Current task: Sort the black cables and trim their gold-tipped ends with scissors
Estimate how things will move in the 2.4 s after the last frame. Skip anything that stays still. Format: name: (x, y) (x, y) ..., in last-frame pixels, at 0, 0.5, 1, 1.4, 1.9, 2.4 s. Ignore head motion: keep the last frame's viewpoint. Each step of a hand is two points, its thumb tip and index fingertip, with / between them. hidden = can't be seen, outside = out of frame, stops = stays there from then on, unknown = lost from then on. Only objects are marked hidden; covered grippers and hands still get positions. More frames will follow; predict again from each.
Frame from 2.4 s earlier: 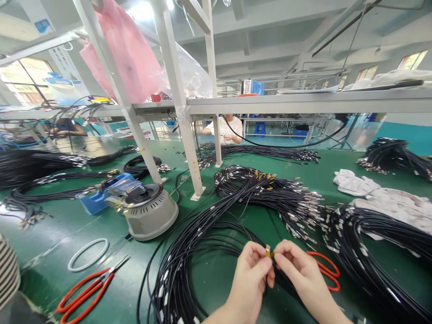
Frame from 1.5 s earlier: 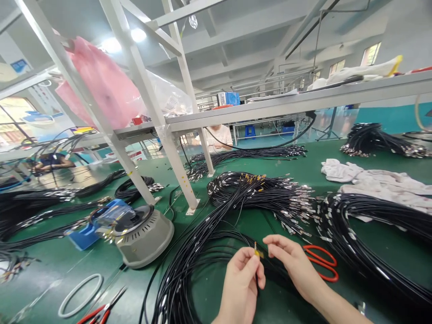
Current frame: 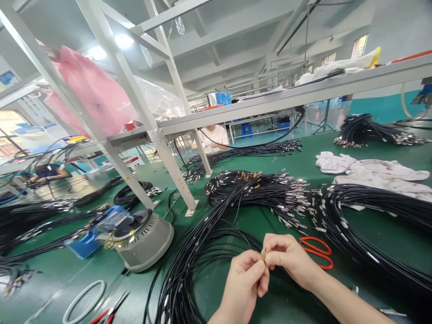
black cable with gold tip: (264, 257) (266, 251) (271, 265) (304, 296) hidden hidden
left hand: (265, 260)/(265, 268) (267, 260)/(269, 270) (272, 265)/(272, 274) (303, 302)/(307, 323) (285, 204)/(274, 187) (324, 286)/(320, 285)
right hand: (264, 259)/(265, 258) (270, 238)/(275, 258) (271, 249)/(272, 260) (313, 293)/(315, 304) (347, 240)/(346, 241) (336, 244)/(336, 247)

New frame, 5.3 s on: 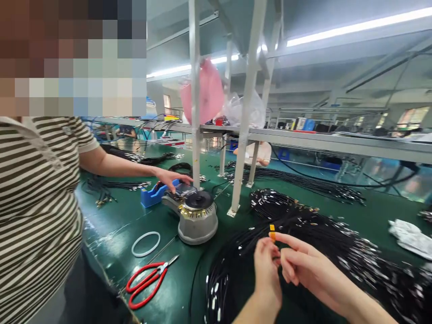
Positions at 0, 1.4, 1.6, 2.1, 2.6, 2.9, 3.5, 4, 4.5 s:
black cable with gold tip: (273, 239) (346, 305) (351, 312) outside outside outside outside outside hidden
left hand: (277, 249)/(282, 249) (355, 313)/(351, 313) (363, 321)/(357, 322) outside outside outside outside/(362, 322) outside/(358, 319) outside
right hand: (284, 253)/(270, 237) outside/(377, 298) outside/(366, 323) outside outside outside/(370, 314) outside outside outside

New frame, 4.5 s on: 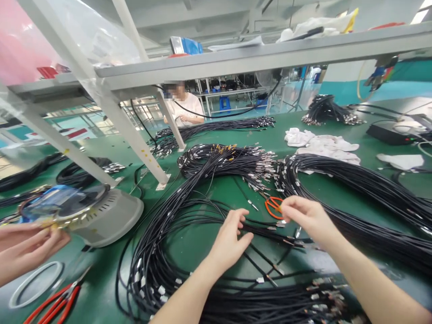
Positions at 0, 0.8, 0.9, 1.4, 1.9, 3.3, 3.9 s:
black cable with gold tip: hidden (238, 202) (232, 200) (228, 198) (230, 199) stops
left hand: (252, 237)/(254, 217) (240, 204)/(239, 204) (234, 202)/(233, 202) (229, 199)/(229, 201) (231, 200)/(232, 203) (234, 204)/(233, 207) (232, 203)/(227, 208)
right hand: (280, 209)/(282, 217) (252, 202)/(253, 203) (241, 200)/(243, 202) (234, 197)/(237, 202) (233, 197)/(237, 203) (236, 199)/(237, 206) (235, 201)/(241, 212)

